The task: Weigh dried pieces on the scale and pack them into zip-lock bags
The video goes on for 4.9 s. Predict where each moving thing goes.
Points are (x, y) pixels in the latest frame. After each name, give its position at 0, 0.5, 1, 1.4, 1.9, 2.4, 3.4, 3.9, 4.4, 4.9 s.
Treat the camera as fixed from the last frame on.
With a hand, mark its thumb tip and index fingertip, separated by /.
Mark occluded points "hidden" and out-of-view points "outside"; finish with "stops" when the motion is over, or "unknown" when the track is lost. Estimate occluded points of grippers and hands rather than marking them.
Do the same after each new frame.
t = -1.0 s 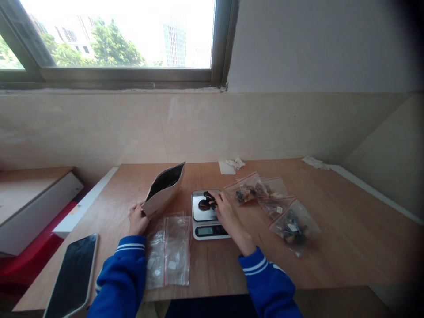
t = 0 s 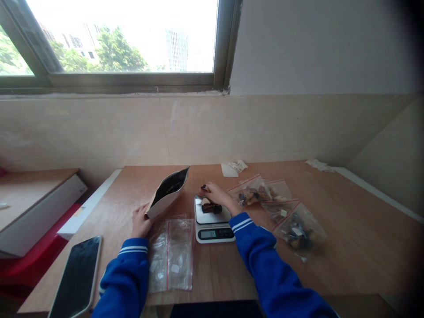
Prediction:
brown kraft paper pouch: (168, 196) (167, 196) (167, 196) (167, 197) (168, 197) (168, 195) (167, 198) (171, 207) (167, 206) (170, 199)
left hand: (154, 214)/(154, 210) (154, 213)/(154, 210) (154, 214)/(154, 212) (154, 214)/(154, 211) (153, 214)/(154, 211) (154, 214)/(154, 210) (152, 215)/(154, 203) (157, 213)/(158, 202) (156, 212)/(158, 203) (154, 213)/(155, 204)
right hand: (199, 191)/(204, 197) (203, 186)/(207, 192) (203, 201)/(199, 197) (209, 195)/(204, 194) (209, 190)/(203, 188) (229, 193)/(225, 194) (190, 197)/(179, 202) unknown

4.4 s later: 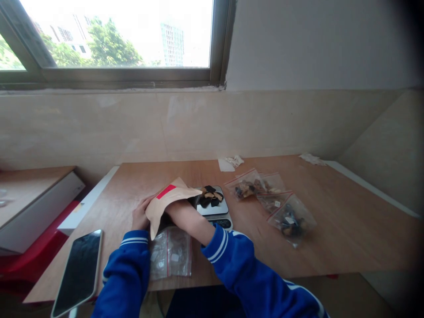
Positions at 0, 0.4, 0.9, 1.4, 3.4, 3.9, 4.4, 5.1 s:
brown kraft paper pouch: (166, 201) (168, 195) (163, 184) (166, 188) (167, 195) (157, 180) stops

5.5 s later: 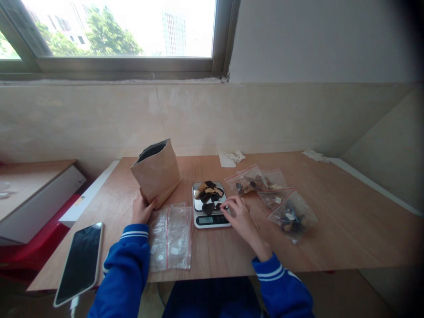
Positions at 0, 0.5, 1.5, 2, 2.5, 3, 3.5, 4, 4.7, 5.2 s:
left hand: (157, 197)/(153, 193) (157, 197)/(151, 192) (158, 199)/(146, 193) (158, 199)/(146, 193) (158, 199)/(145, 195) (157, 199)/(145, 193) (157, 199)/(145, 194) (152, 198)/(135, 188) (162, 227)/(161, 224) (164, 242)/(162, 229)
right hand: (224, 208)/(221, 208) (239, 207)/(238, 207) (214, 228)/(212, 223) (209, 210)/(210, 203) (208, 228)/(204, 221) (209, 211)/(206, 212) (202, 209)/(202, 203) (246, 216)/(247, 209) (242, 217)/(246, 215) (220, 200)/(225, 198)

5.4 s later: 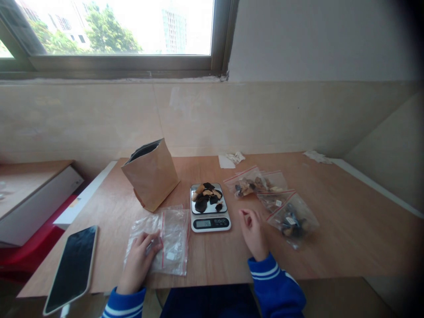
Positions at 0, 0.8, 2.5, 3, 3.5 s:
clear zip-lock bag with red seal: (147, 241) (169, 231) hidden hidden (173, 212)
left hand: (160, 243)/(161, 234) (165, 238)/(167, 228) unknown
right hand: (240, 213)/(239, 214) (184, 231)/(182, 235) (198, 190)/(194, 188) (213, 197)/(213, 187) (216, 199)/(217, 193)

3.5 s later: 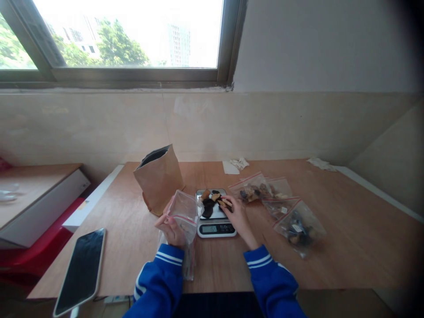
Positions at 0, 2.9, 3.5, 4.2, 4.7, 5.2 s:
bunch of dark and tan dried pieces: (215, 202) (208, 201) (186, 203) (182, 216) stops
right hand: (222, 204)/(222, 198) (209, 204)/(209, 202) (188, 195)/(190, 195) (198, 204)/(197, 195) (184, 190)/(186, 181) (193, 210)/(199, 195)

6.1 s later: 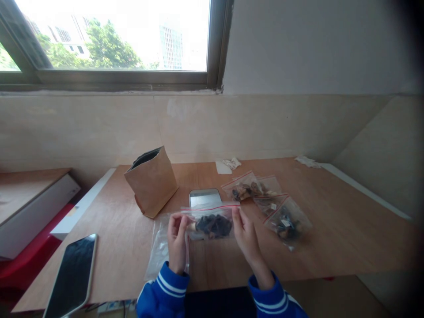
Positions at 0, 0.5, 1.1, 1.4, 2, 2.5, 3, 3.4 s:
clear zip-lock bag with red seal: (209, 223) (214, 235) stops
bunch of dark and tan dried pieces: (211, 225) (214, 237) stops
left hand: (186, 218)/(187, 219) (195, 222)/(195, 223) (192, 224)/(194, 223) stops
right hand: (234, 210)/(224, 214) (236, 218)/(231, 220) (240, 220)/(235, 221) (241, 221)/(237, 223) (237, 221)/(235, 220) stops

